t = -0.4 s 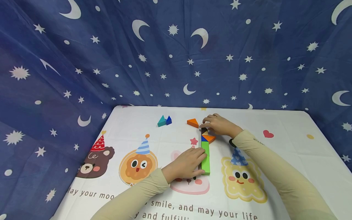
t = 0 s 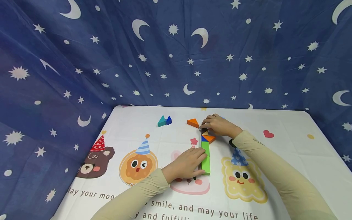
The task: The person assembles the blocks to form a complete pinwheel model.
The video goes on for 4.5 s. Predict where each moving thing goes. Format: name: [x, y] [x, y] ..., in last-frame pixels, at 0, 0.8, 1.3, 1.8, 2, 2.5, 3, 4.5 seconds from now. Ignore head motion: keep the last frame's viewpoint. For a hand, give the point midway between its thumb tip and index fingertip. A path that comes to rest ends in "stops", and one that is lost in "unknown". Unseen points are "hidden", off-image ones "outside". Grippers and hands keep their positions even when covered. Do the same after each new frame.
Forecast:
light blue block: hidden [222, 120] [214, 121] [201, 121] [196, 120] [181, 124] stops
orange triangular block: [193, 123] [193, 123] [193, 123] [193, 123] [191, 124] [176, 128] stops
left hand: [205, 164] [206, 164] [206, 164] [205, 164] [205, 164] [205, 164] [205, 164] [194, 159]
right hand: [203, 130] [225, 120] [218, 124] [206, 125] [201, 124] [187, 127] [197, 122] [205, 159]

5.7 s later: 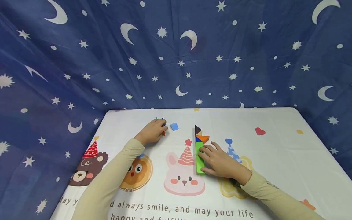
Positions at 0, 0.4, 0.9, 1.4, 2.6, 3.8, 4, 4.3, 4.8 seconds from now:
light blue block: [174, 126] [175, 128] [178, 128] [180, 134] [192, 133] stops
left hand: [165, 131] [174, 124] [177, 124] [180, 131] [190, 135] [190, 131] stops

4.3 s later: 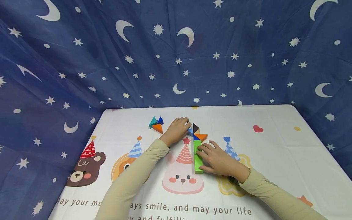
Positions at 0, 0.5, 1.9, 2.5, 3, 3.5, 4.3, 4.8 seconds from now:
orange triangular block: [158, 128] [158, 128] [158, 128] [167, 133] [171, 138] [175, 141] [177, 145] [184, 141]
left hand: [189, 128] [190, 128] [156, 127] [163, 133] [169, 135] [175, 141] [178, 145] [183, 140]

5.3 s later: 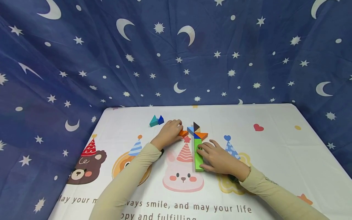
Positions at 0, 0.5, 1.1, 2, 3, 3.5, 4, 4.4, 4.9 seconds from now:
left hand: [182, 135] [180, 138] [179, 140] [186, 135] [183, 131] [183, 131] [183, 131] [172, 122] [159, 119]

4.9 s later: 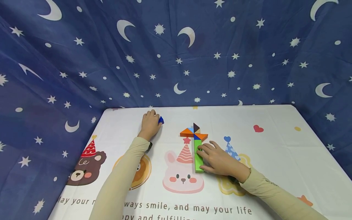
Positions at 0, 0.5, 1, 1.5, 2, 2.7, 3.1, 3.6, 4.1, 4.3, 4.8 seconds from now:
dark blue triangular block: [161, 120] [166, 126] [174, 139] [185, 141] stops
teal triangular block: [154, 122] [154, 122] [154, 122] [154, 122] [154, 122] [154, 122] [154, 122] [155, 124] [164, 134] [171, 139] [182, 148]
left hand: [159, 120] [163, 126] [171, 138] [182, 140] [185, 139] [182, 140] [156, 118] [154, 121] [163, 132] [170, 138] [180, 146]

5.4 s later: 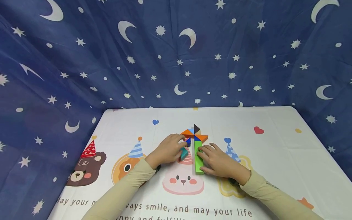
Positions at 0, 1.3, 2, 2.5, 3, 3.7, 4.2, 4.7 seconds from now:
teal triangular block: [184, 153] [188, 145] [191, 143] [191, 141] [190, 142] [189, 151] [188, 148] [192, 146]
left hand: [185, 149] [185, 145] [188, 142] [188, 141] [186, 144] [187, 149] stops

